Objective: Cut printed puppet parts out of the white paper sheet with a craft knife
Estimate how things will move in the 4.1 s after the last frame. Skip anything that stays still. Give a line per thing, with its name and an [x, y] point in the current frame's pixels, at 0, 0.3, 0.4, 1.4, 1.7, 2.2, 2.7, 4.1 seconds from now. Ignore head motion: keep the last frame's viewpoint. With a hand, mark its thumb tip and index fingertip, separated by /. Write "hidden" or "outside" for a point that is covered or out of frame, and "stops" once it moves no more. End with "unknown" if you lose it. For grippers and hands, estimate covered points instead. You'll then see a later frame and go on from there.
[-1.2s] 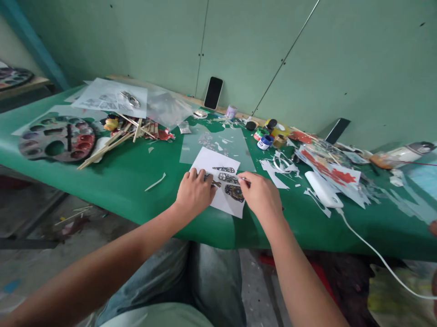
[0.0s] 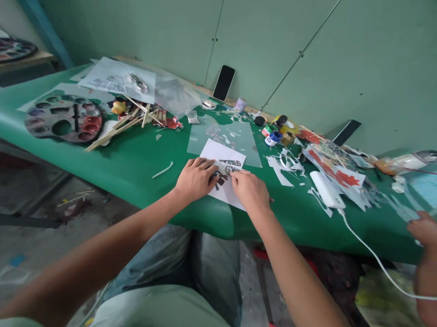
craft knife: [231, 174] [231, 174] [231, 174] [243, 173] [246, 175] [262, 181] [235, 177] [239, 188]
right hand: [235, 177]/[230, 178] [239, 178]/[231, 177] [239, 178]/[232, 177] [252, 176]/[242, 175] [255, 177]/[246, 177] [270, 183]/[261, 182] [241, 181]/[235, 181] [241, 196]/[235, 186]

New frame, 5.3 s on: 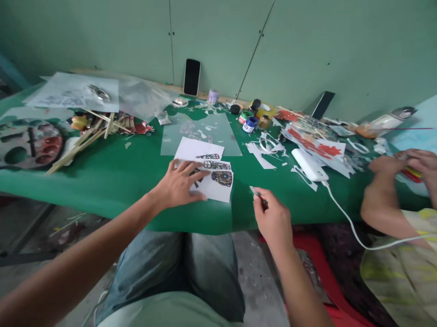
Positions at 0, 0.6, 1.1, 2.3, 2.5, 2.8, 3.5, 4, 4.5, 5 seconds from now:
white paper sheet with printed puppet parts: [203, 169] [202, 166] [196, 158] [196, 157] [196, 157] [196, 161] [200, 165] [196, 157] [191, 172] [189, 173]
craft knife: [258, 195] [225, 158] [234, 173] [229, 171] hidden hidden hidden [227, 167] [225, 166] [225, 170]
left hand: [205, 195]/[209, 173] [181, 167]/[193, 151] [186, 143]/[179, 133] [184, 141]/[183, 145] [184, 141]/[184, 144] [185, 141]/[184, 145] [185, 142]/[185, 145] [185, 140]/[185, 142] stops
right hand: [258, 196]/[253, 191] [222, 156]/[229, 154] [213, 147]/[214, 148] [212, 142]/[210, 144] unknown

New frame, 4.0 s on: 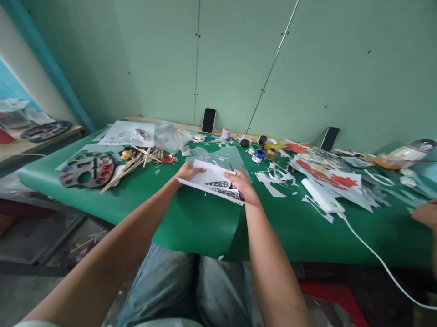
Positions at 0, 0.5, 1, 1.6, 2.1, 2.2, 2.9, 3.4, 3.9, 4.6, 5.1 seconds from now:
white paper sheet with printed puppet parts: [212, 182] [208, 195] [206, 196] [207, 193] [210, 188] [209, 189] [208, 188] [208, 187] [210, 184] [214, 165] [219, 165]
left hand: [205, 168]/[204, 169] [204, 168]/[202, 172] [204, 166]/[203, 170] [203, 165]/[202, 169] [201, 165]/[201, 168] [202, 166]/[202, 168] [201, 164]/[201, 167] [202, 165]/[202, 167] [203, 167]/[202, 170] [199, 162]/[200, 164] [189, 151]/[199, 153]
right hand: [222, 172]/[223, 174] [225, 170]/[223, 170] [224, 172]/[222, 175] [224, 168]/[221, 173] [223, 172]/[223, 171] [224, 171]/[224, 170] [221, 172]/[220, 171] [220, 174]/[221, 172] [223, 172]/[223, 168] [231, 165]/[225, 169] [231, 165]/[232, 164]

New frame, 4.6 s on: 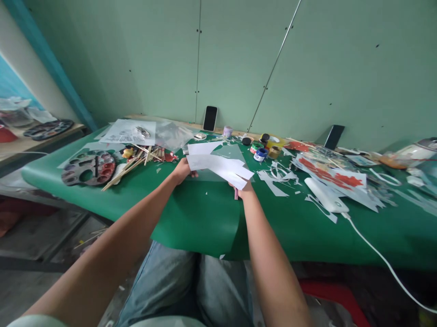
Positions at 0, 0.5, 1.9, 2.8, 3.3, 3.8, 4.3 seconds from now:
white paper sheet with printed puppet parts: [215, 163] [220, 163] [211, 169] [213, 160] [215, 159] [216, 162] [207, 158]
narrow tapered printed puppet piece: hidden hidden hidden hidden [231, 164] [234, 164] [238, 172]
left hand: [200, 160]/[201, 163] [189, 149]/[200, 152] [200, 167]/[200, 161] [206, 174]/[203, 168] [206, 176]/[203, 169] [206, 176]/[205, 171] [203, 171]/[201, 166]
right hand: [232, 163]/[227, 167] [233, 163]/[233, 163] [228, 168]/[231, 165] [226, 167]/[229, 164] [234, 162]/[238, 168] [241, 161]/[244, 168] [245, 161]/[241, 163]

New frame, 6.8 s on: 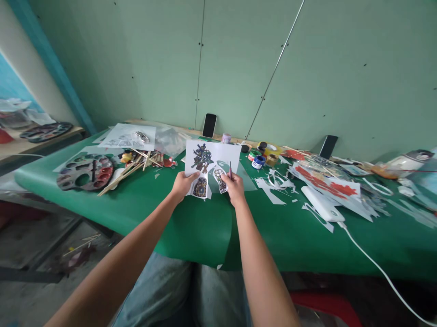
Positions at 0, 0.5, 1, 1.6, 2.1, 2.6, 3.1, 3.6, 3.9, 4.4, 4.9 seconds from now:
white paper sheet with printed puppet parts: [208, 162] [202, 159] [207, 165] [202, 173] [202, 174] [203, 183] [218, 204] [219, 195] [215, 191] stops
craft knife: [230, 171] [237, 174] [220, 178] [222, 176] [222, 177] [220, 176] [215, 196] [218, 196] [211, 197] [211, 199] [217, 201]
wide colourful printed puppet piece: hidden hidden hidden hidden hidden [208, 203] [192, 208] [203, 205] stops
left hand: [198, 171]/[198, 173] [194, 167]/[196, 169] [201, 171]/[201, 171] [199, 171]/[199, 173] [199, 171]/[199, 173] [204, 187]/[204, 178] [204, 193]/[213, 182] [204, 199]/[207, 198] [199, 209]/[204, 208] [199, 209]/[205, 207] [199, 208]/[204, 205]
right hand: [222, 174]/[225, 180] [231, 170]/[227, 172] [211, 180]/[217, 187] [213, 180]/[217, 186] [213, 180]/[219, 186] [220, 178]/[218, 184] [218, 198]/[217, 199] [221, 194]/[220, 195] [216, 197]/[212, 197] [217, 198]/[214, 199] [223, 204]/[222, 207]

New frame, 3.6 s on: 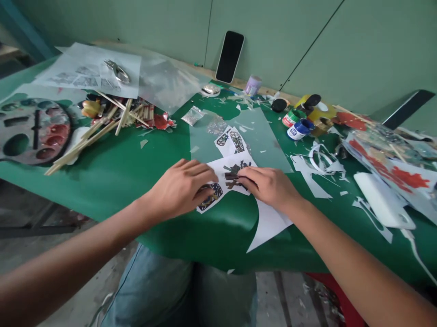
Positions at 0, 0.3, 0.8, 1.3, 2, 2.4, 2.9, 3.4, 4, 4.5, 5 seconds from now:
white paper sheet with printed puppet parts: [236, 180] [231, 175] [232, 179] [232, 179] [231, 179] [232, 176] [255, 191] [303, 186] [255, 116] [241, 102] [247, 112]
craft knife: [234, 180] [223, 183] [223, 184] [232, 188] [245, 162] [248, 160] [297, 209] [387, 202] [283, 106] hidden hidden
narrow tapered printed puppet piece: [224, 141] [224, 141] [224, 141] [224, 141] [224, 141] [224, 141] [224, 141] [238, 133] [233, 145] [229, 156] [224, 152]
oblong printed puppet piece with wheel pattern: [237, 141] [237, 141] [237, 141] [237, 141] [237, 141] [237, 141] [237, 141] [237, 141] [237, 141] [237, 141] [235, 169]
wide colourful printed puppet piece: [210, 196] [210, 196] [210, 196] [210, 196] [211, 194] [190, 200] [204, 194] hidden hidden hidden hidden
left hand: [213, 187]/[217, 183] [205, 203]/[212, 199] [205, 203]/[213, 197] [205, 202]/[213, 194] [197, 195]/[211, 195] [188, 202]/[195, 198] [214, 193]/[217, 189] [243, 132]/[237, 120] [231, 153]/[234, 150] [226, 149]/[227, 136] [228, 167]/[225, 132]
right hand: [240, 179]/[236, 178] [232, 185]/[225, 181] [233, 186]/[227, 184] [241, 196]/[237, 197] [245, 164]/[243, 161] [251, 165]/[248, 161] [277, 213]/[289, 209] [356, 206]/[354, 203] [271, 86]/[273, 85] [258, 112]/[262, 113] [229, 162]/[237, 152]

